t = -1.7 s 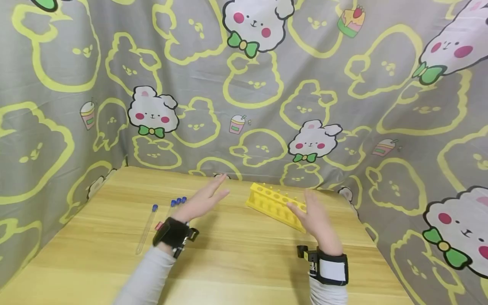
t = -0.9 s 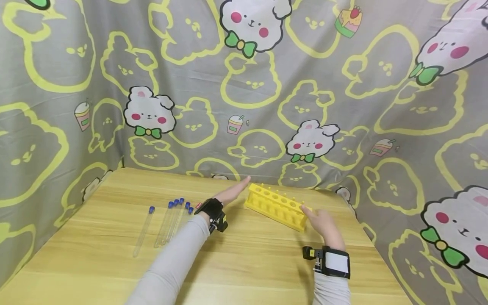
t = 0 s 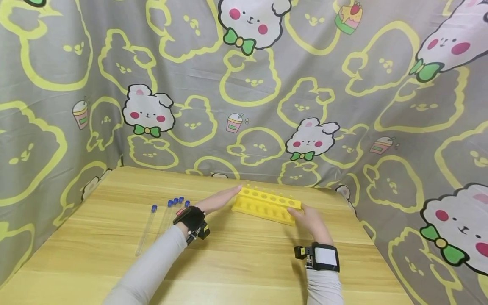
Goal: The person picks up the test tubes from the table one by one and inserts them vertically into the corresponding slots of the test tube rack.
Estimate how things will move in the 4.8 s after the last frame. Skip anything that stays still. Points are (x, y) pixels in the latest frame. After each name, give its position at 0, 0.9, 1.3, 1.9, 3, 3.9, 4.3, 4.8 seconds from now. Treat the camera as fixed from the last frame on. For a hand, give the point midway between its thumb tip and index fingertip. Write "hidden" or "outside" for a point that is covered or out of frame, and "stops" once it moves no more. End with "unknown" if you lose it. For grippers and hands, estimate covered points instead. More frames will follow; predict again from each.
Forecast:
yellow test tube rack: (267, 204) (239, 207) stops
clear test tube with blue cap: (146, 230) (146, 230) (146, 230) (146, 230) (144, 232) (150, 208) (151, 202) (170, 185)
left hand: (245, 187) (212, 195) (210, 194) (164, 194) (152, 222) (155, 196) (159, 187) (176, 171)
right hand: (301, 207) (276, 204) stops

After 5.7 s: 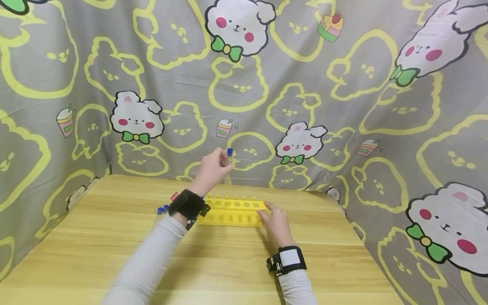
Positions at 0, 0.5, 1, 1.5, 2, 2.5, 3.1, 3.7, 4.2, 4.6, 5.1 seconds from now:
clear test tube with blue cap: (228, 175) (251, 185) (255, 196) (256, 203) stops
left hand: (234, 163) (259, 175) (263, 185) (264, 194) (262, 195) (263, 196) (236, 189) (185, 189) (163, 208) (158, 216) (160, 220)

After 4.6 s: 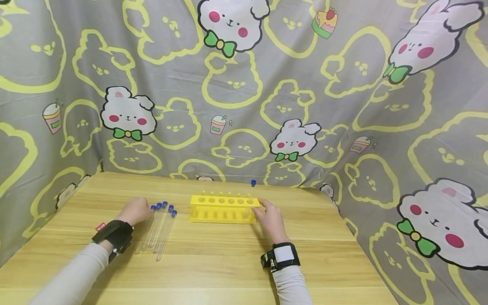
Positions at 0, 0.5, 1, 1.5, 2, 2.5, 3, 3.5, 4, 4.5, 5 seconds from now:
clear test tube with blue cap: (145, 230) (144, 230) (145, 227) (146, 213) (152, 201) (176, 186) (204, 180) (225, 185) (235, 190) (239, 198) (241, 201)
left hand: (151, 214) (153, 218) (154, 213) (155, 199) (160, 184) (184, 168) (211, 163) (234, 169) (244, 174) (246, 184) (248, 188)

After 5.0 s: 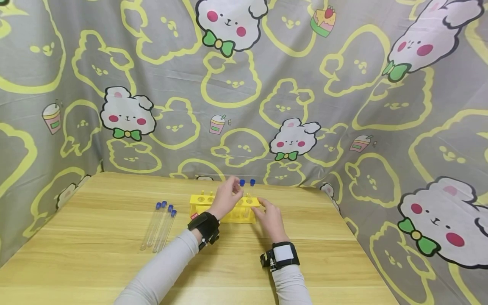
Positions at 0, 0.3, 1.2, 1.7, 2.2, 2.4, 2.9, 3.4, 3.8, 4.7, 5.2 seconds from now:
clear test tube with blue cap: (150, 228) (150, 228) (150, 228) (150, 228) (150, 228) (150, 228) (145, 227) (146, 225) (148, 218) (162, 192) (180, 183)
left hand: (247, 188) (248, 188) (218, 192) (182, 193) (157, 202) (154, 211) (152, 218) (153, 215) (157, 208) (168, 180) (187, 169)

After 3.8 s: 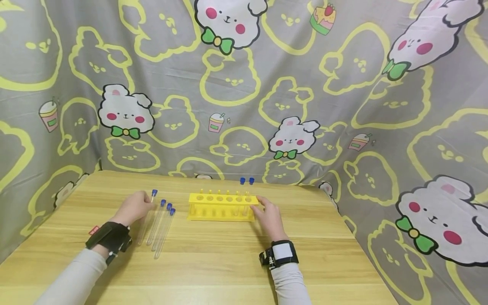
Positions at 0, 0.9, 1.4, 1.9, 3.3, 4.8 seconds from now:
clear test tube with blue cap: (146, 217) (160, 191) (179, 182) (205, 182) (228, 197) (229, 198)
left hand: (156, 207) (166, 179) (186, 168) (214, 169) (235, 186) (206, 181)

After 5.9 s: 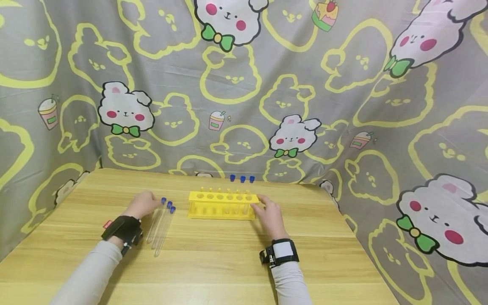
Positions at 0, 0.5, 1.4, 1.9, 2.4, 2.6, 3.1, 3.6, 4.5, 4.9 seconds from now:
clear test tube with blue cap: (156, 222) (156, 221) (154, 212) (155, 198) (163, 181) (169, 176) (186, 176) (206, 182) (218, 196) (219, 196)
left hand: (162, 207) (161, 212) (163, 201) (162, 184) (172, 166) (177, 161) (195, 162) (214, 169) (224, 184) (224, 186)

